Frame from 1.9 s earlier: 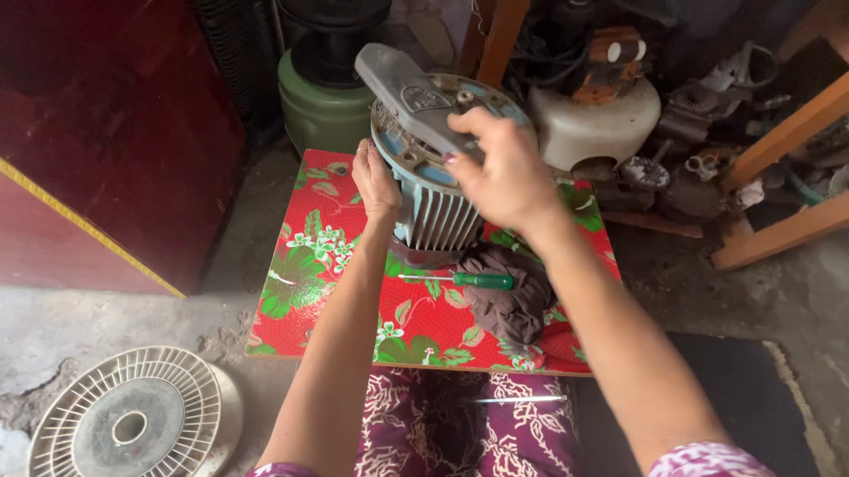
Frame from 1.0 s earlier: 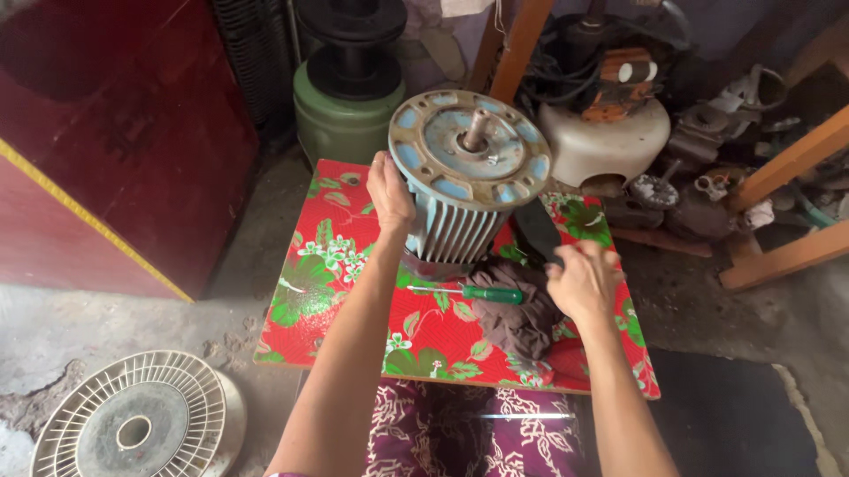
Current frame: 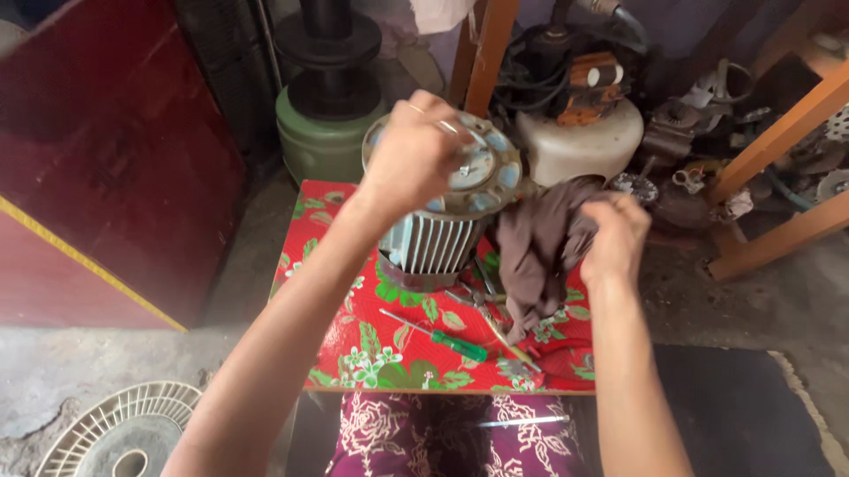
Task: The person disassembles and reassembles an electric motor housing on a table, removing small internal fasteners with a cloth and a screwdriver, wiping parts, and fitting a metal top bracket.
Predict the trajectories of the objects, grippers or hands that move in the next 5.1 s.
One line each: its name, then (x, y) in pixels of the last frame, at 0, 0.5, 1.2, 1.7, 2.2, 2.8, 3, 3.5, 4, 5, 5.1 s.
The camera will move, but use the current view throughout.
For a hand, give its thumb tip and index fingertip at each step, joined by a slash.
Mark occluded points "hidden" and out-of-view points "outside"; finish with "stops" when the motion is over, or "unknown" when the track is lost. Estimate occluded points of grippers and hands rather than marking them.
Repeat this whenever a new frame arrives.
brownish-purple cloth: (544, 246) (539, 216) (507, 208) (492, 238) (487, 246) (495, 241) (496, 241) (499, 243) (510, 178) (512, 192) (474, 148)
small silver fasteners: (466, 170) hidden hidden hidden hidden (434, 128) (434, 126) (439, 123) hidden hidden hidden
left hand: (454, 162)/(466, 148) (460, 162)/(467, 152) (427, 110)/(427, 112) (410, 125)/(419, 114) (429, 119)/(419, 127) (427, 119)/(432, 125) (426, 118)/(433, 127) (437, 129)/(440, 130) (418, 116)/(419, 117) (399, 108)/(397, 109) (393, 111)/(393, 107)
right hand: (592, 205)/(592, 197) (596, 162)/(612, 142) (532, 105)/(513, 101) (464, 165)/(471, 155) (470, 165)/(471, 160) (438, 129)/(449, 130) (437, 122)/(450, 127) (445, 124)/(458, 124) (498, 95)/(492, 70) (478, 123)/(446, 109) (437, 92)/(410, 84)

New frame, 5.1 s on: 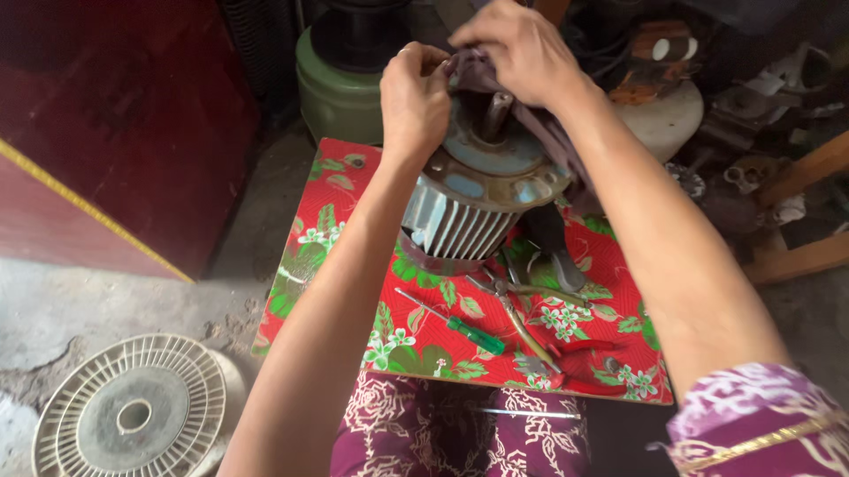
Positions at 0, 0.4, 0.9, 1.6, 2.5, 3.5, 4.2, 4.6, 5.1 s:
brownish-purple cloth: (537, 122) (574, 166) (502, 91) (519, 161) (552, 130) (591, 178) (594, 191) (554, 210) (502, 87)
left hand: (441, 66)/(441, 61) (440, 62)/(440, 58) (442, 68)/(441, 66) (424, 55)/(421, 55) (422, 47)/(419, 52) (412, 47)/(415, 51) (422, 44)/(423, 51) (429, 47)/(428, 49) (430, 44)/(428, 48)
right hand: (494, 47)/(464, 34) (559, 117)/(553, 88) (511, 119)/(489, 68) (497, 144)/(470, 117) (532, 89)/(474, 62) (565, 117)/(531, 112) (553, 111)/(523, 97) (495, 154)/(485, 137) (490, 79)/(463, 70)

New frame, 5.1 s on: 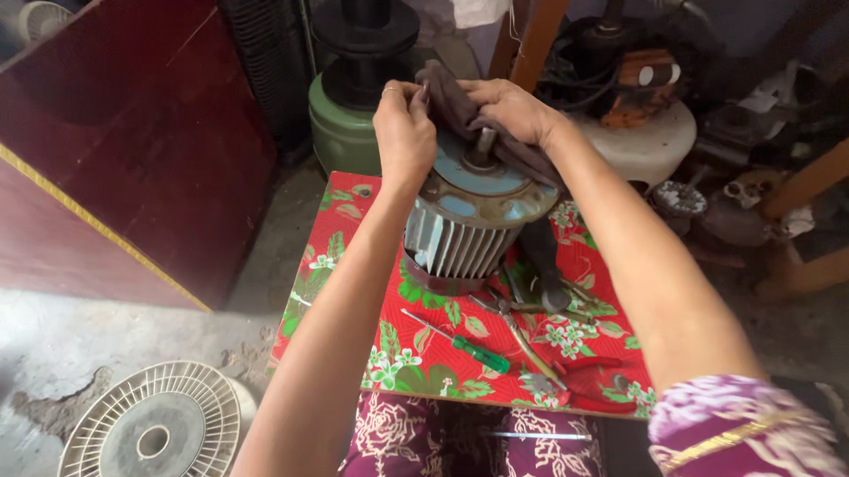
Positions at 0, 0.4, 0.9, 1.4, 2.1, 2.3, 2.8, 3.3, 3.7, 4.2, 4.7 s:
brownish-purple cloth: (484, 126) (503, 131) (508, 203) (515, 221) (502, 249) (518, 262) (541, 220) (566, 212) (530, 234) (650, 212) (590, 242)
left hand: (418, 92)/(417, 96) (423, 97)/(423, 102) (414, 83)/(417, 84) (422, 85)/(424, 88) (450, 106)/(454, 100) (460, 110)/(456, 103) (461, 121)/(455, 112) (462, 120)/(459, 109) (464, 123)/(458, 115) stops
right hand: (474, 119)/(449, 113) (527, 154)/(508, 142) (457, 166)/(460, 147) (523, 197)/(498, 195) (490, 271)/(485, 257) (523, 286)/(513, 269) (585, 170)/(567, 165) (621, 165)/(585, 159) (553, 205)/(537, 190) (668, 126)/(658, 113) (561, 186)/(568, 134)

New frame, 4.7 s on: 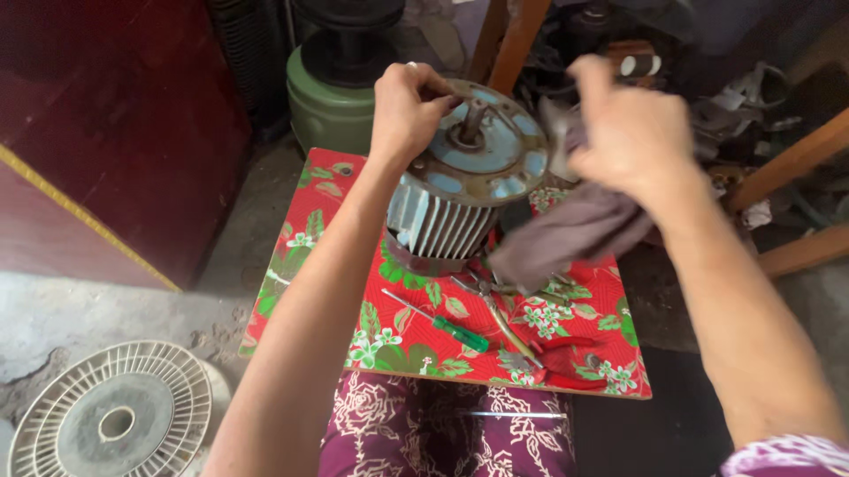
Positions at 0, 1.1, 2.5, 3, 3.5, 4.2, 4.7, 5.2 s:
brownish-purple cloth: (577, 223) (548, 246) (507, 254) (493, 240) (461, 246) (546, 248) (536, 250) (562, 205)
left hand: (454, 99)/(446, 88) (450, 99)/(444, 91) (435, 81)/(430, 75) (436, 80)/(429, 76) (431, 84)/(424, 80) stops
right hand: (552, 165)/(561, 112) (536, 190)/(522, 194) (464, 175)/(446, 171) (475, 168)/(468, 169) (459, 185)/(438, 177) (570, 172)/(540, 160) (588, 173)/(549, 169) (591, 129)/(567, 112)

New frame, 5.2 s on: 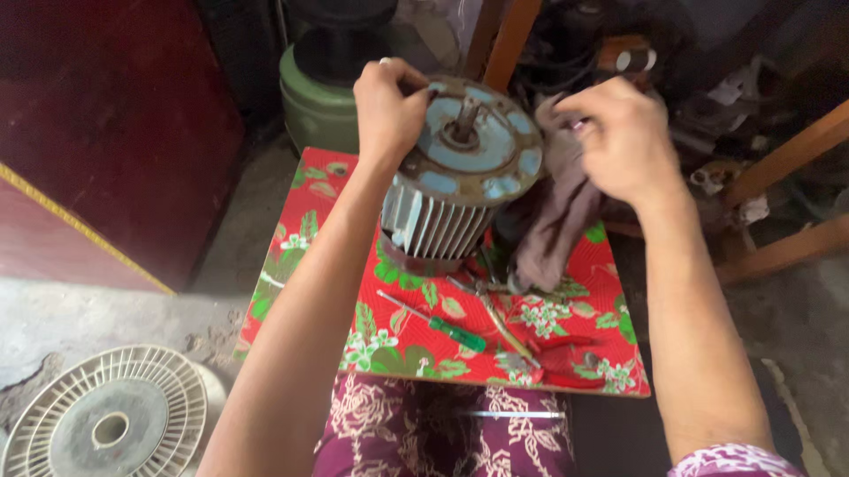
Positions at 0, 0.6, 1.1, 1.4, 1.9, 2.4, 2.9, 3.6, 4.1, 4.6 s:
brownish-purple cloth: (557, 205) (543, 234) (530, 216) (547, 214) (533, 210) (529, 192) (529, 156) (504, 119) (414, 99) (521, 105)
left hand: (426, 90)/(421, 81) (431, 91)/(424, 85) (418, 82)/(409, 77) (412, 82)/(406, 78) (408, 81)/(403, 76) (410, 85)/(404, 84) (406, 81)/(401, 76) (394, 74)/(389, 72) (380, 68)/(372, 69) (382, 68)/(374, 71)
right hand: (585, 127)/(560, 111) (570, 154)/(549, 146) (543, 135)/(530, 118) (549, 119)/(537, 112) (519, 105)/(496, 94) (495, 96)/(484, 84) (457, 57)/(443, 47) (443, 77)/(434, 70) (410, 99)/(395, 93) (424, 86)/(397, 75)

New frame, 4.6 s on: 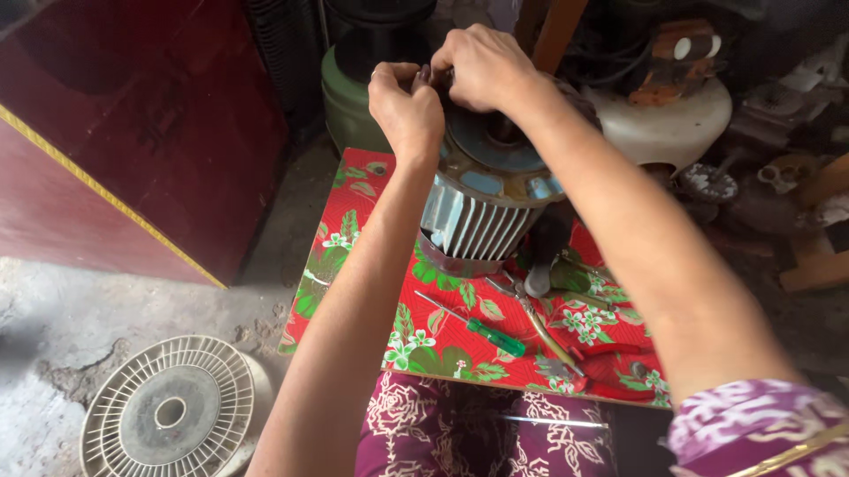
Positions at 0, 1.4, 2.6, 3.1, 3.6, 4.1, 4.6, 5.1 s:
brownish-purple cloth: (564, 103) (512, 251) (501, 243) (567, 289) (568, 331) stops
left hand: (423, 70)/(415, 72) (424, 83)/(421, 73) (431, 76)/(427, 70) (455, 85)/(448, 80) (465, 83)/(457, 80) (455, 83)/(450, 76) (452, 87)/(448, 79) (460, 81)/(448, 80)
right hand: (464, 86)/(437, 76) (476, 109)/(472, 95) (468, 134)/(455, 127) (613, 202)/(570, 190) (511, 125)/(509, 110) (503, 133)/(486, 89) (497, 114)/(474, 86) outside/(531, 5)

